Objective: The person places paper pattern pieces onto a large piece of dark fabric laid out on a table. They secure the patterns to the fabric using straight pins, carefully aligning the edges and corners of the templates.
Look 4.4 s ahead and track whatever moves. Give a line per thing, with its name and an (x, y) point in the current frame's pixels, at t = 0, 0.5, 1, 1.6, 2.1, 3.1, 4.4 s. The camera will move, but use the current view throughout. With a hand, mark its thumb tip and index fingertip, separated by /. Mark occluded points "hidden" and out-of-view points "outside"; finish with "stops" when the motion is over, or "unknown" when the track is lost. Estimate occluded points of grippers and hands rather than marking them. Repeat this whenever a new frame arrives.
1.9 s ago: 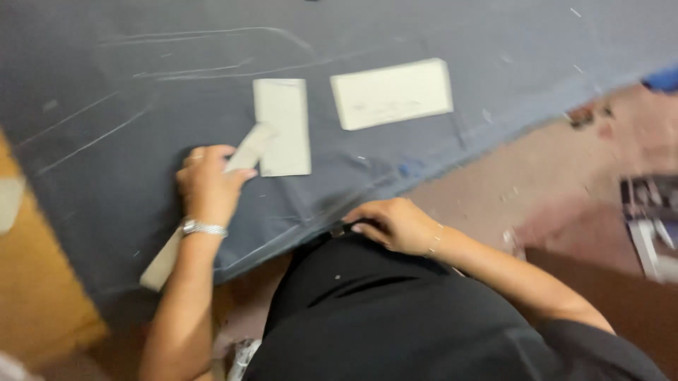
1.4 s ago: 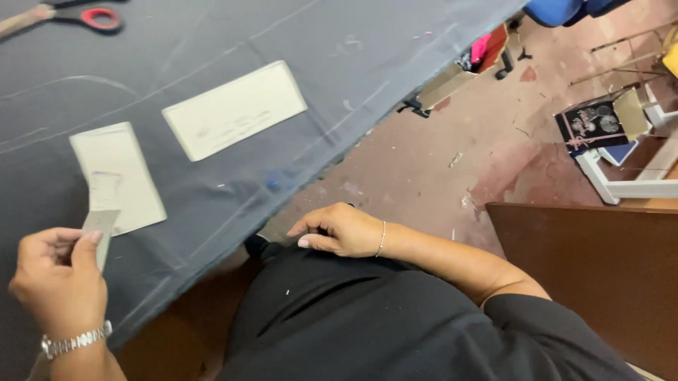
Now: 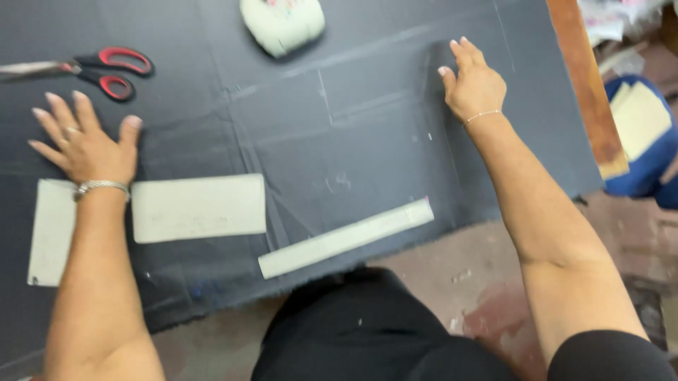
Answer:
long narrow paper pattern strip: (346, 238) (346, 238) (346, 238) (345, 238) (379, 224) (398, 243) (388, 238)
large dark gray fabric: (254, 132) (245, 138) (300, 200) stops
left hand: (139, 125)/(82, 99) (142, 117)/(91, 95) (238, 195)/(212, 167) (332, 252)/(336, 240) (371, 251)/(365, 248) (389, 273)/(385, 280) (384, 253)/(384, 248)
right hand: (446, 71)/(454, 47) (412, 28)/(421, 6) (422, 164)/(415, 158) (414, 222)/(408, 212) (442, 204)/(441, 202) (455, 216)/(450, 216) (458, 222)/(459, 205)

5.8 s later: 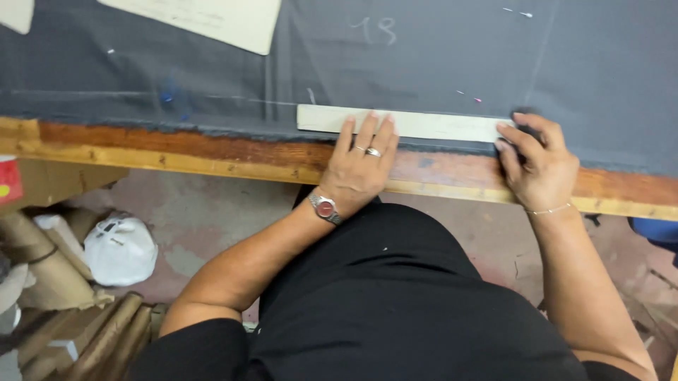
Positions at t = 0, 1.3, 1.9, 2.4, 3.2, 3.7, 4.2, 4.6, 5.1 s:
long narrow paper pattern strip: (406, 125) (421, 140) stops
small pink tailor's chalk: hidden (454, 76) hidden hidden hidden (467, 147) (503, 143) (531, 140) (514, 128)
left hand: (384, 146)/(395, 132) (408, 198)/(400, 130) (407, 204)/(398, 128) (407, 205)/(398, 129) (406, 207)/(400, 130) (393, 199)/(399, 135) (429, 136)/(445, 141) (412, 135)/(490, 136) (428, 117)/(493, 137)
right hand: (502, 138)/(502, 129) (446, 78)/(454, 57) (302, 102)/(284, 114) (286, 113)/(287, 115) (284, 127)/(284, 127) (465, 145)/(462, 140) (474, 153)/(475, 149) (533, 141)/(538, 133) (515, 131)/(520, 125)

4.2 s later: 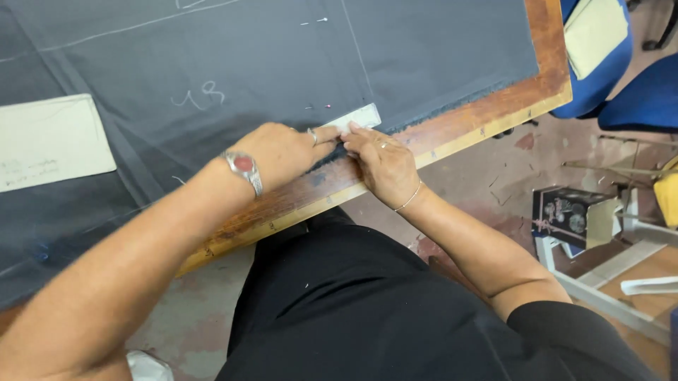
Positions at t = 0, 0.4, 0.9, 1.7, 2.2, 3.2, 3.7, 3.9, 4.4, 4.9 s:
small pink tailor's chalk: (369, 126) (392, 111) (376, 105) hidden hidden hidden hidden hidden hidden hidden
left hand: (300, 156)/(319, 151) (292, 159)/(358, 124) (295, 137)/(362, 123) (272, 168)/(345, 133) (254, 168)/(336, 144) (261, 167)/(335, 147) (237, 182)/(333, 145) (237, 179)/(332, 145) (241, 172)/(334, 143) (244, 178)/(328, 137)
right hand: (348, 148)/(348, 144) (393, 110)/(393, 102) (378, 108)/(380, 100) (376, 130)/(374, 132) (269, 200)/(256, 200) (253, 196)/(249, 195) (351, 149)/(346, 148) (377, 131)/(371, 135) (382, 143)/(377, 145) (354, 138)/(340, 144)

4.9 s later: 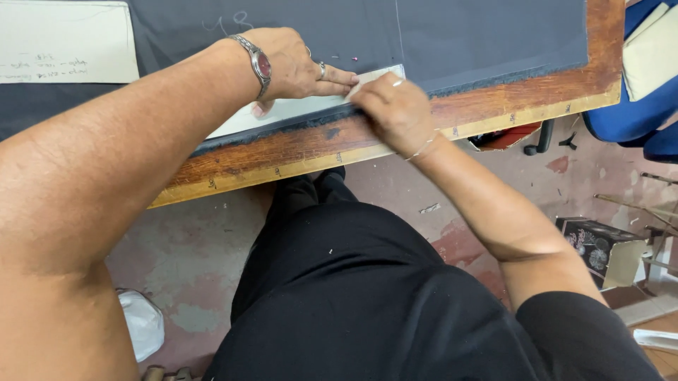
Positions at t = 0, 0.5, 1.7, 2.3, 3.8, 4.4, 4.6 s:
long narrow paper pattern strip: (291, 109) (300, 102) (30, 278) outside outside outside outside
small pink tailor's chalk: hidden (465, 126) (318, 156) (200, 112) (209, 131) (204, 103) (262, 94)
left hand: (256, 116)/(348, 91) (290, 122)/(290, 82) (92, 274)/(85, 277) outside outside outside outside
right hand: (373, 94)/(357, 96) (464, 123)/(464, 118) (317, 155)/(316, 152) (202, 109)/(204, 107) (215, 123)/(203, 127) (204, 103)/(208, 103) (262, 94)/(262, 92)

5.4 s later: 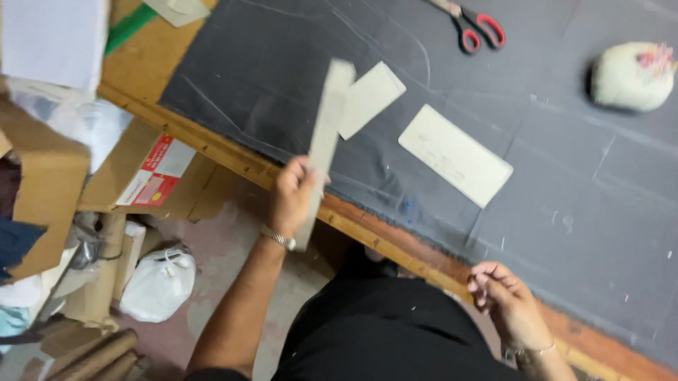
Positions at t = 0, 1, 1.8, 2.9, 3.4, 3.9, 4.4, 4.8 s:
small rectangular paper pattern: (367, 99) (367, 99) (363, 104) (545, 137) (550, 135) (543, 136) (545, 141) (546, 140)
small pink tailor's chalk: (479, 279) hidden hidden hidden hidden hidden hidden (625, 182)
left hand: (316, 173)/(319, 170) (215, 50)/(221, 37) (350, 127)/(347, 82) (500, 142)/(507, 128) (503, 135)/(508, 123) (496, 136)/(505, 122) (498, 134)/(511, 128) (501, 133)/(511, 123)
right hand: (482, 277)/(476, 275) (364, 224)/(361, 224) (410, 219)/(415, 215) (568, 161)/(582, 156) (603, 179)/(607, 171) (585, 170)/(590, 159) (593, 173)/(600, 163) (632, 182)/(636, 177)

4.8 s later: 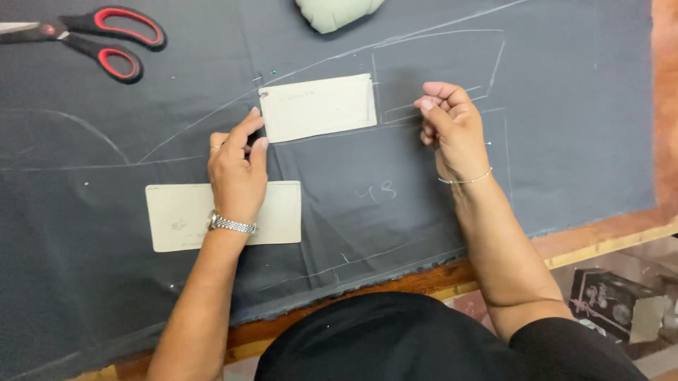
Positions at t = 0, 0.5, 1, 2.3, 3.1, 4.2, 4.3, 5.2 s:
small pink tailor's chalk: (421, 103) (438, 124) (451, 115) hidden hidden hidden hidden hidden
left hand: (263, 141)/(263, 124) (269, 140)/(270, 125) (268, 137)/(266, 119) (382, 191)/(356, 121) (382, 195)/(354, 114) (312, 89)/(334, 115) (312, 89)/(332, 114) (331, 140)/(336, 115)
right hand: (426, 103)/(428, 87) (443, 125)/(443, 100) (457, 118)/(449, 106) (281, 76)/(262, 81) (261, 84)/(251, 91) (284, 138)/(279, 137) (283, 139)/(283, 139) (395, 120)/(377, 125)

